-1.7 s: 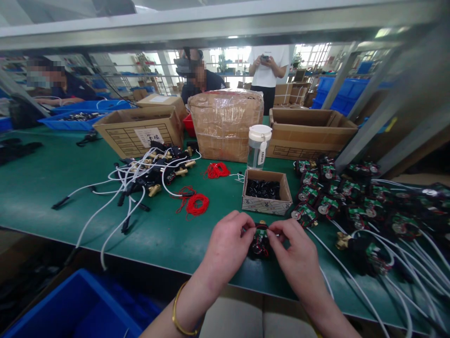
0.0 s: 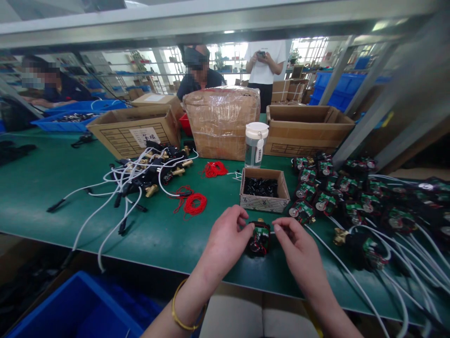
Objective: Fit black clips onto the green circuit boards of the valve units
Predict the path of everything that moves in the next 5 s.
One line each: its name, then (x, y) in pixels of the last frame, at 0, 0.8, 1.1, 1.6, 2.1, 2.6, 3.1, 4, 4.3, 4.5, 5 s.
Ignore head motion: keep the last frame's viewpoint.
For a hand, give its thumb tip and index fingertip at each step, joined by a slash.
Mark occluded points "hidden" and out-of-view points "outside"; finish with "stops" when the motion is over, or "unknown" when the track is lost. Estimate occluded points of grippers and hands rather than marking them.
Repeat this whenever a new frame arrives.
left hand: (250, 225)/(250, 223) (252, 224)/(255, 225) (251, 225)/(253, 224) (248, 236)/(254, 222) (250, 251)/(253, 222) (256, 254)/(254, 224) (247, 254)/(254, 224) (247, 244)/(253, 223) (248, 246)/(254, 224) (250, 246)/(254, 224) (261, 247)/(257, 213)
right hand: (275, 225)/(272, 226) (264, 225)/(263, 225) (269, 228)/(264, 224) (272, 237)/(265, 225) (270, 251)/(264, 225) (269, 251)/(265, 225) (277, 246)/(271, 220) (255, 188)/(258, 185) (248, 192)/(250, 186) (246, 190)/(249, 187) (271, 181)/(266, 183)

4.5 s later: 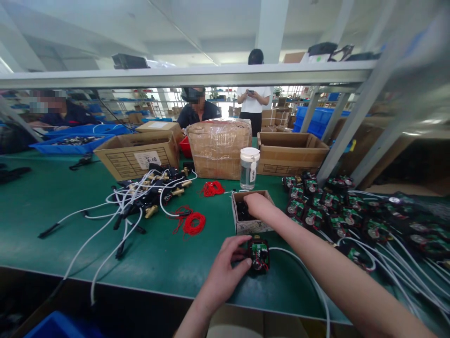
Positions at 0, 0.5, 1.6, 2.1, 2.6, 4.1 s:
black valve unit with green circuit board and white cable: (259, 254) (259, 255) (261, 256) (261, 255) (260, 256) (301, 254)
small black clip: hidden (261, 199) (281, 257) (274, 258) (266, 256) hidden
left hand: (249, 262)/(252, 240) (259, 261)/(254, 229) (259, 273)/(262, 240) (259, 272)/(262, 240) (262, 273)/(262, 241) (322, 273)/(305, 233)
right hand: (243, 209)/(245, 205) (265, 199)/(260, 201) (286, 257)/(281, 254) (276, 260)/(275, 257) (273, 258)/(268, 264) (348, 297)/(349, 311)

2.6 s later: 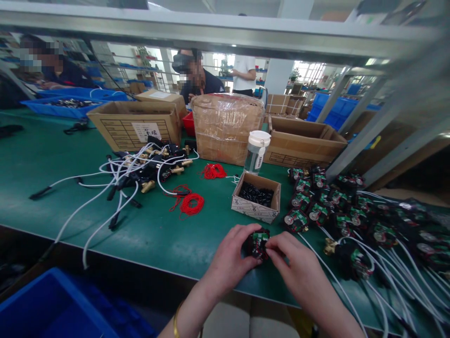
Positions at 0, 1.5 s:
black valve unit with green circuit board and white cable: (258, 245) (304, 250)
left hand: (257, 261)/(263, 230) (328, 273)/(313, 229)
right hand: (272, 248)/(267, 254) (348, 298)/(346, 311)

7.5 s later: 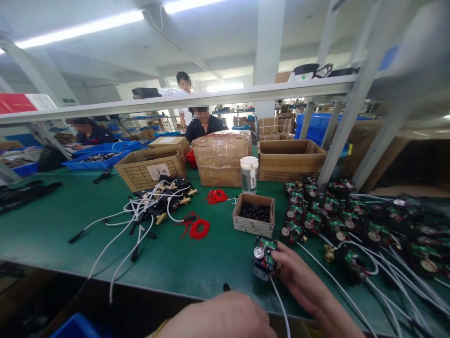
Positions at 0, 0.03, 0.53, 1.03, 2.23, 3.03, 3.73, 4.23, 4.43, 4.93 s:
black valve unit with green circuit board and white cable: (265, 257) (265, 256) (243, 252) (250, 254) stops
thin red rubber ring: hidden hidden hidden hidden (199, 228) (245, 249) (252, 250) (250, 250) (250, 248) (251, 244)
left hand: outside outside (317, 312)/(312, 287) unknown
right hand: (272, 252)/(263, 245) (272, 251)/(263, 243) (248, 255)/(244, 240) (255, 254)/(247, 238) (276, 262)/(271, 251) (253, 255)/(248, 247) (257, 251)/(257, 257) (256, 248)/(256, 255) (257, 247)/(256, 254) (259, 242)/(258, 249)

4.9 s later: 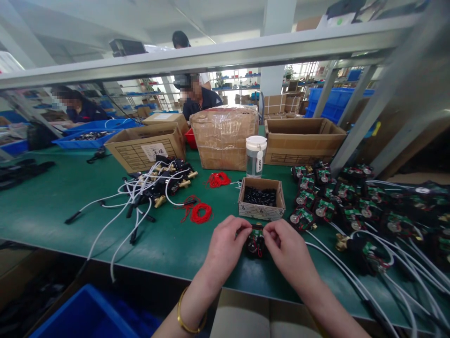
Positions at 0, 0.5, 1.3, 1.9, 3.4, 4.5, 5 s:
thin red rubber ring: (257, 232) (257, 231) (257, 231) (253, 239) (248, 318) (256, 270) (256, 247)
left hand: (248, 229)/(252, 231) (246, 228)/(250, 229) (246, 231)/(255, 231) (241, 235)/(246, 241) (240, 259)/(272, 274) (253, 270)/(257, 272) (250, 247)/(255, 248)
right hand: (267, 231)/(266, 237) (267, 230)/(264, 235) (265, 233)/(261, 237) (264, 240)/(261, 246) (263, 283)/(255, 292) (263, 264)/(262, 273) (263, 243)/(262, 253)

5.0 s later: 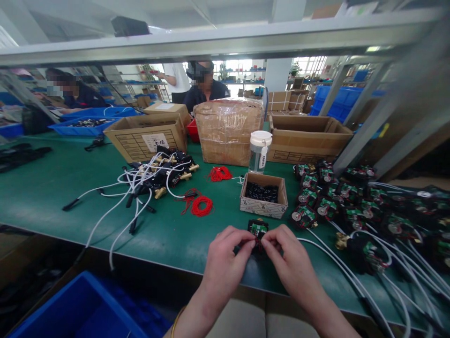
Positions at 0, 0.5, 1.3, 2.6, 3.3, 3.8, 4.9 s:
thin red rubber ring: (258, 242) (257, 229) (256, 223) (257, 223) (259, 222) hidden hidden
left hand: (252, 242)/(257, 242) (250, 228)/(256, 230) (249, 224)/(251, 224) (253, 223)/(251, 221) (254, 222)/(251, 222) (249, 239)/(251, 221) (249, 250)/(249, 222)
right hand: (265, 238)/(264, 248) (265, 225)/(263, 232) (264, 223)/(262, 229) (264, 222)/(263, 225) (267, 223)/(262, 223) (270, 239)/(264, 222) (272, 244)/(264, 222)

